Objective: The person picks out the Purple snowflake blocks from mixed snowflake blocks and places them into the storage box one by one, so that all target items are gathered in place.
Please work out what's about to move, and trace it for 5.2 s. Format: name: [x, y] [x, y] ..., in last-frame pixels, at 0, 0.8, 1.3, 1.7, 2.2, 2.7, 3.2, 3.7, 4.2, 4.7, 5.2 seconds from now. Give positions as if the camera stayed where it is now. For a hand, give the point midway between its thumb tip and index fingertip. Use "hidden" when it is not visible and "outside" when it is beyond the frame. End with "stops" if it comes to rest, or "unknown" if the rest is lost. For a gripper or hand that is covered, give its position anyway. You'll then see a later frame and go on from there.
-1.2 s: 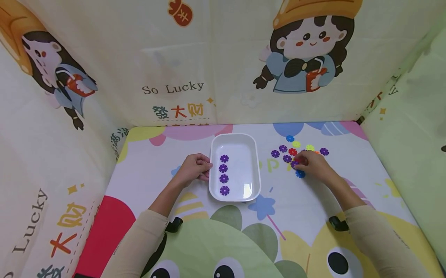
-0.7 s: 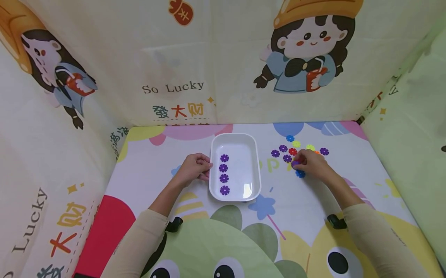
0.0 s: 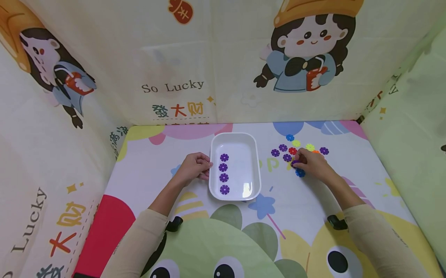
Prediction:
purple snowflake block: [295, 164] [271, 159] [249, 168] [238, 177] [234, 186] stops
right hand: [296, 164] [272, 159] [249, 169] [237, 179] [231, 188] [231, 191] [229, 191] [230, 190] [241, 172] [276, 158] [286, 157]

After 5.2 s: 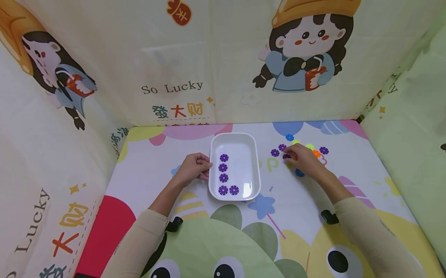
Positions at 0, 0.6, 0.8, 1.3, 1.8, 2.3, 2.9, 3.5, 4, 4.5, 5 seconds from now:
purple snowflake block: [286, 157] [286, 157] [286, 157] [286, 157] [274, 156] [252, 160] [236, 171] [233, 177] stops
right hand: [286, 156] [287, 157] [288, 157] [287, 157] [275, 156] [252, 161] [234, 172] [229, 177] [230, 177] [231, 177] [231, 173]

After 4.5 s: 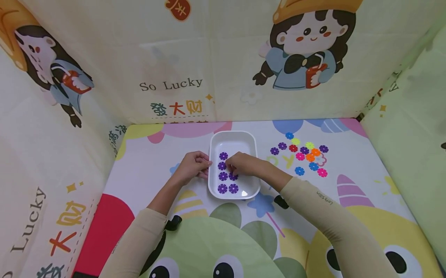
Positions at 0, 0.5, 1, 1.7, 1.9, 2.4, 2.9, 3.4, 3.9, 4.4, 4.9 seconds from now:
purple snowflake block: [275, 151] [275, 151] [275, 151] [275, 151] [275, 150] [275, 151] [276, 151] [268, 146] [249, 152] [236, 160] [234, 164]
right hand: [230, 176] [231, 171] [254, 153] [275, 150] [274, 151] [275, 150] [278, 149] [269, 145] [248, 152] [235, 159] [231, 164]

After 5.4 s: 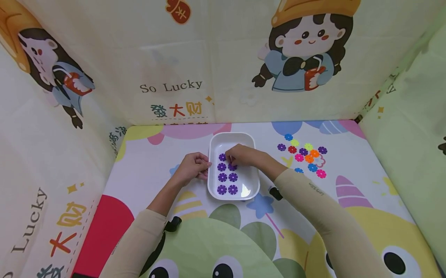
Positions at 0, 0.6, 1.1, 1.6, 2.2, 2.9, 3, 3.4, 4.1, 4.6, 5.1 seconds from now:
purple snowflake block: [282, 147] [282, 147] [282, 147] [282, 147] [282, 147] [281, 147] [281, 147] [281, 146] [266, 149] [249, 160] [243, 174]
right hand: [229, 166] [228, 165] [234, 155] [259, 143] [282, 144] [283, 146] [283, 146] [284, 145] [266, 148] [249, 161] [240, 176]

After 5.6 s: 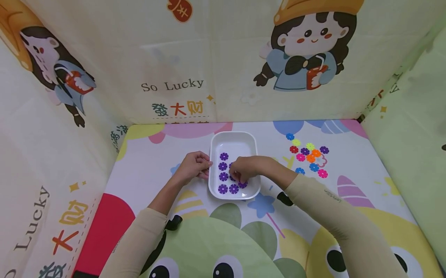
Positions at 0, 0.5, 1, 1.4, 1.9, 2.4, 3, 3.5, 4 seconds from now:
right hand: [239, 185] [241, 187] [240, 186] [241, 178] [259, 161] [292, 149] [320, 146] [325, 150] [327, 151]

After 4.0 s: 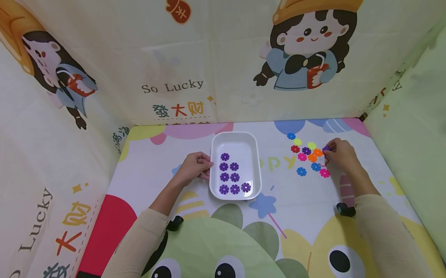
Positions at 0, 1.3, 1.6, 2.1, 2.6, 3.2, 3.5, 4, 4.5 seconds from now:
purple snowflake block: [326, 149] [294, 149] [278, 153] [253, 161] [242, 171] [245, 176] stops
right hand: [329, 150] [297, 150] [279, 153] [252, 163] [238, 172] [241, 175] [240, 174] [240, 171] [257, 160]

